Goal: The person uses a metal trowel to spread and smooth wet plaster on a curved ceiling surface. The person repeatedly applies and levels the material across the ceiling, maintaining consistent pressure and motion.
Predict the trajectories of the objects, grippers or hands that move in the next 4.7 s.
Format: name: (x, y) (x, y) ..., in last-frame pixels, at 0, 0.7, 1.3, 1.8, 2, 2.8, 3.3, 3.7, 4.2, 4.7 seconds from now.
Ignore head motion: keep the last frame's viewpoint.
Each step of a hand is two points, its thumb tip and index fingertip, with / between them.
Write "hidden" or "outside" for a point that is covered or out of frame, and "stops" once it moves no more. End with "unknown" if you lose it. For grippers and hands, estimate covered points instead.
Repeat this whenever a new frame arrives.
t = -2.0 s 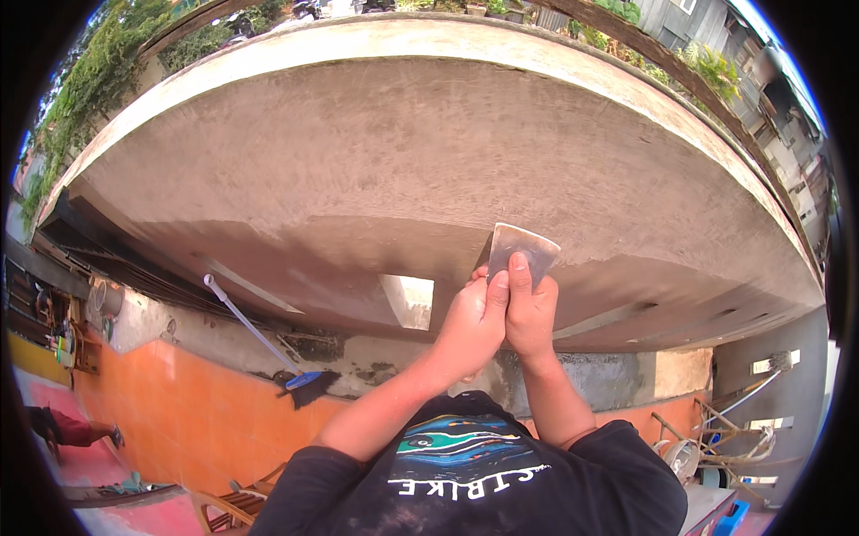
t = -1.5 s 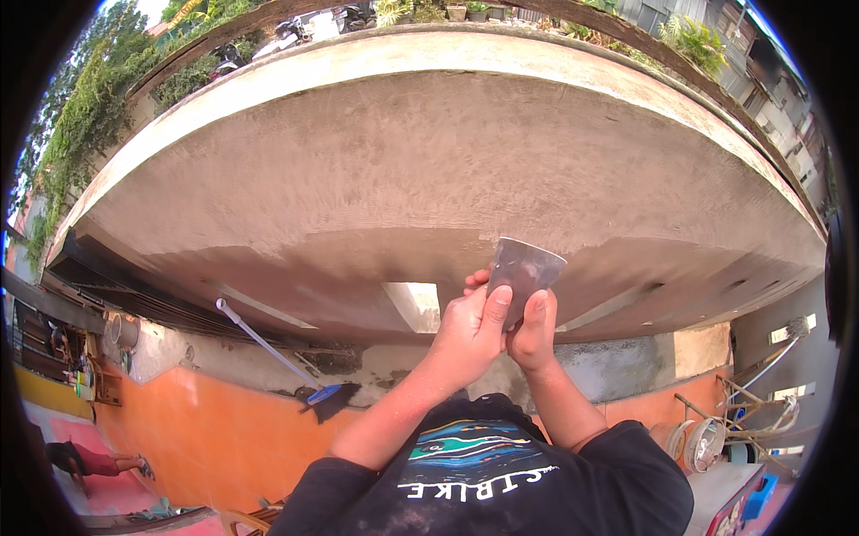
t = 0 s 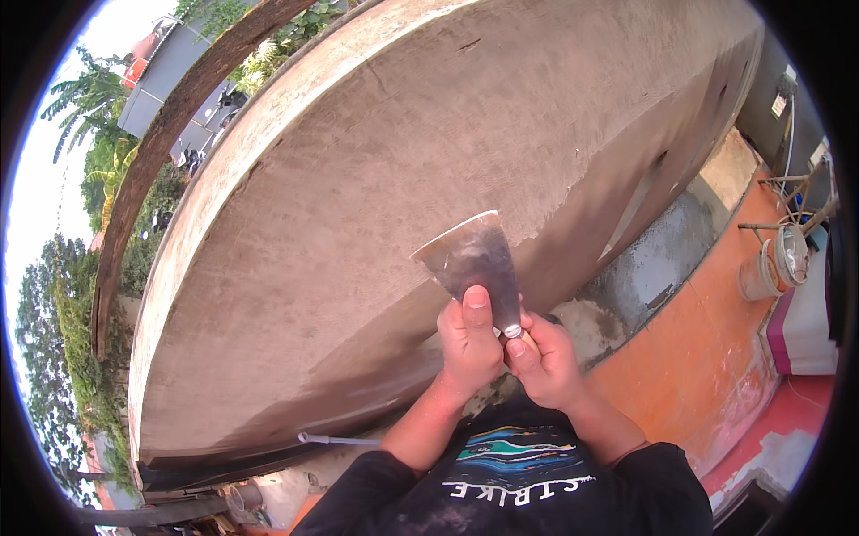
metal scraper trowel with wooden handle: (481, 275) (510, 291) (513, 294) (479, 263) (518, 281) (521, 290) (502, 265) (512, 292) (526, 291) (505, 276)
left hand: (483, 288)/(522, 302) (505, 302)/(534, 319) (508, 302)/(540, 323) (475, 291)/(519, 310) (514, 299)/(546, 318) (519, 305)/(545, 322) (499, 295)/(534, 313) (509, 304)/(537, 324) (520, 304)/(547, 322) (494, 291)/(530, 311)
right hand: (516, 343)/(506, 333) (535, 349)/(518, 347) (536, 354)/(518, 346) (506, 345)/(493, 336) (537, 350)/(522, 350) (540, 353)/(528, 359) (527, 349)/(515, 350) (529, 356)/(522, 364) (543, 360)/(527, 366) (527, 348)/(516, 358)

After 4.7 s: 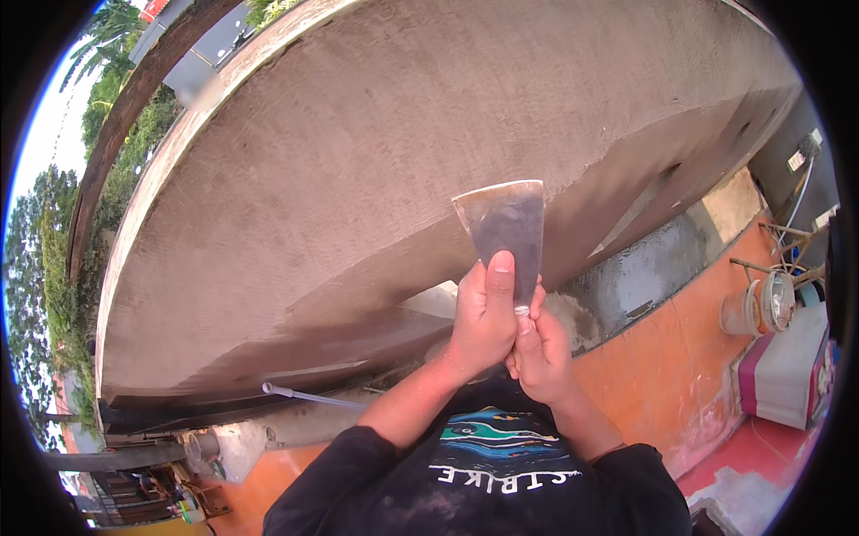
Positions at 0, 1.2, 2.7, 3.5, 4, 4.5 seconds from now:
metal scraper trowel with wooden handle: (509, 241) (517, 266) (489, 194) (511, 239) (510, 260) (506, 256)
left hand: (499, 252)/(528, 281) (510, 277)/(532, 302) (489, 229)/(516, 255) (508, 240)/(532, 272) (504, 266)/(526, 292) (502, 261)/(520, 287)
right hand: (519, 319)/(506, 328) (535, 334)/(523, 326) (517, 285)/(522, 284) (522, 298)/(527, 301) (520, 316)/(523, 321) (520, 310)/(515, 315)

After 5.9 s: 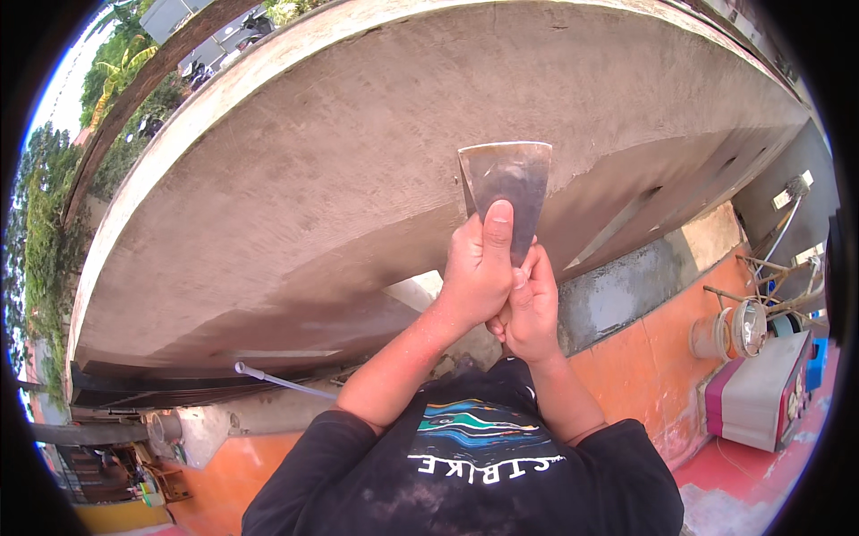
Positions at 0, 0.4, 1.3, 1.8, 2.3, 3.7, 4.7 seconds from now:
metal scraper trowel with wooden handle: (509, 198) (514, 208) (503, 245) (509, 215) (504, 248) (514, 244) (511, 249)
left hand: (492, 223)/(516, 255) (499, 233)/(520, 264) (499, 233)/(521, 270) (501, 237)/(518, 270) (501, 237)/(520, 273) (514, 238)/(528, 270) (513, 243)/(529, 269)
right hand: (523, 276)/(512, 278) (521, 284)/(521, 291) (515, 289)/(514, 297) (518, 286)/(517, 295) (511, 293)/(511, 301) (521, 291)/(510, 289) (519, 286)/(517, 297)

